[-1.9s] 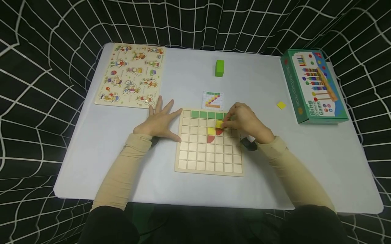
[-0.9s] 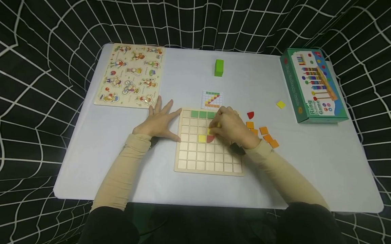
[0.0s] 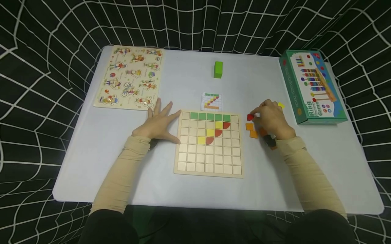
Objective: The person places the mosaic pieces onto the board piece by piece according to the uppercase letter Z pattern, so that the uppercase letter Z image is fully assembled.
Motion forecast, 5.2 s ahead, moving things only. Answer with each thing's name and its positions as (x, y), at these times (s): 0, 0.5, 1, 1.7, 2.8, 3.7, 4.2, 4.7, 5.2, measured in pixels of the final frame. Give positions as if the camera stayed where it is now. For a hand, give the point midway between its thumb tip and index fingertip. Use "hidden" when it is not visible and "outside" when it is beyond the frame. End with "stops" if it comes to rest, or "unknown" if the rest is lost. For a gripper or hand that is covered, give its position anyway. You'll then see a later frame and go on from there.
red quarter-circle tile: (250, 117) (245, 120) (241, 117) (201, 147) stops
yellow square tile: (281, 105) (281, 105) (281, 105) (281, 105) (281, 105) (280, 106) (278, 104) (271, 102) (235, 110)
right hand: (256, 118) (250, 122) (247, 117) (207, 146) (217, 136) (283, 106) (288, 106) (279, 105) (243, 112)

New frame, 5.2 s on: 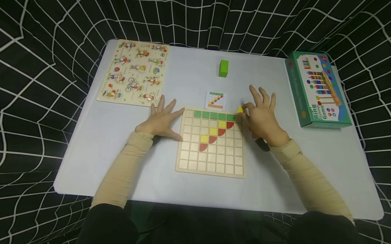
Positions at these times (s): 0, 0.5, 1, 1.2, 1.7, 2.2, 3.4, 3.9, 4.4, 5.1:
yellow square tile: (240, 110) (208, 131) (193, 145) stops
orange square tile: (253, 127) (253, 127) (253, 127) (253, 127) (253, 127) hidden (218, 136) (194, 154) stops
right hand: (248, 113) (217, 133) (201, 147) (200, 147) (205, 141) (247, 125) (228, 136) (203, 154) (201, 154) (252, 134)

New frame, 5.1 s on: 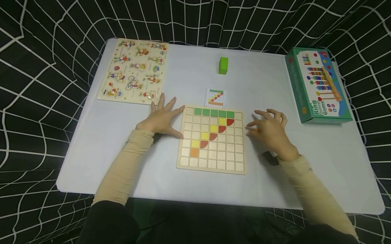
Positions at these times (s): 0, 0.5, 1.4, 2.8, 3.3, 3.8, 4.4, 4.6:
orange square tile: (257, 132) (258, 133) (204, 151) stops
orange square tile: (266, 130) (266, 130) (266, 130) hidden (267, 131) (265, 131) (218, 145) (213, 151)
right hand: (253, 131) (262, 133) (209, 151) (270, 126) (271, 131) (270, 130) (226, 144) (219, 150)

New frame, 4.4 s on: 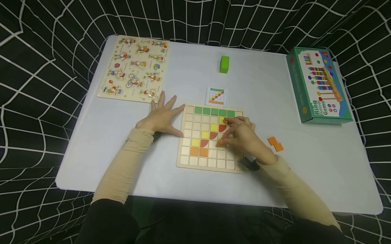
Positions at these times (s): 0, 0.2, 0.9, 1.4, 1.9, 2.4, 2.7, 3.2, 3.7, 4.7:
orange square tile: (219, 144) (213, 150) stops
orange square tile: (272, 141) (272, 141) (272, 141) (272, 141) (272, 142) (271, 140) (262, 135) (235, 140) (221, 154) (221, 154)
right hand: (227, 143) (220, 149) (222, 148) (260, 134) (277, 141) (276, 140) (268, 135) (244, 141) (229, 153) (283, 143)

